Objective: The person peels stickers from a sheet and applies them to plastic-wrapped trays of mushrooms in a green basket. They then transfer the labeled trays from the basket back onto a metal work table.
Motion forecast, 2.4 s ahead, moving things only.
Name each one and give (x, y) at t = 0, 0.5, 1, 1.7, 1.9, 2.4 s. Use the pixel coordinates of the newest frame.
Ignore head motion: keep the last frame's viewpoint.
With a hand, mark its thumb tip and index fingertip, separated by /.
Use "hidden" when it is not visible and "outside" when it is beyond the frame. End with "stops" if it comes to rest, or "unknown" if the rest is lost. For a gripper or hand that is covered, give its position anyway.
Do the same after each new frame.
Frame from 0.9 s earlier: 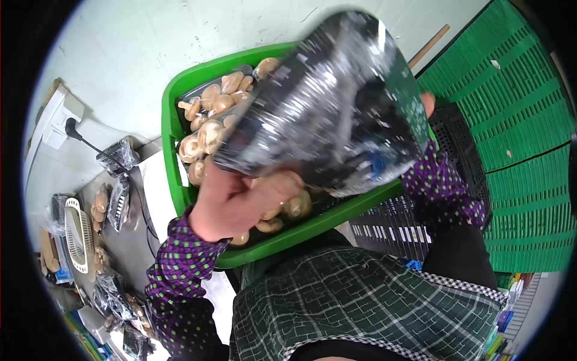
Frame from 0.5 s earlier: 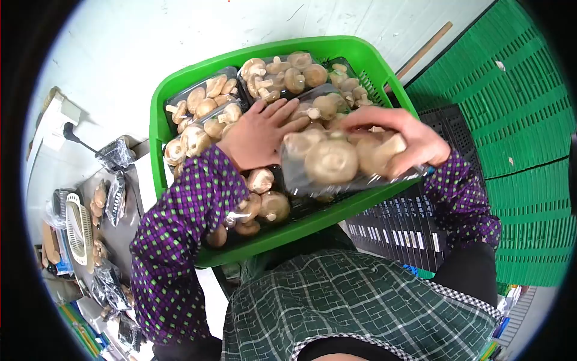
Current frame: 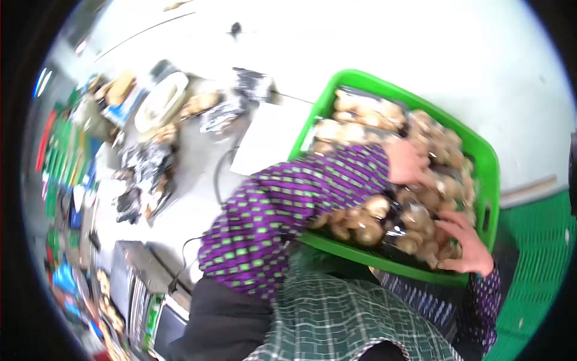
plastic-wrapped black tray of mushrooms: (422, 233) (414, 226) (370, 200) hidden hidden hidden
left hand: (415, 178)/(434, 182) (318, 151)/(315, 130) (208, 152)/(203, 151) (206, 155)/(195, 150) stops
right hand: (437, 268)/(436, 226) (421, 233)/(426, 199) (360, 187)/(352, 151) (166, 110)/(168, 103) (166, 105)/(170, 100) (175, 110)/(175, 100)

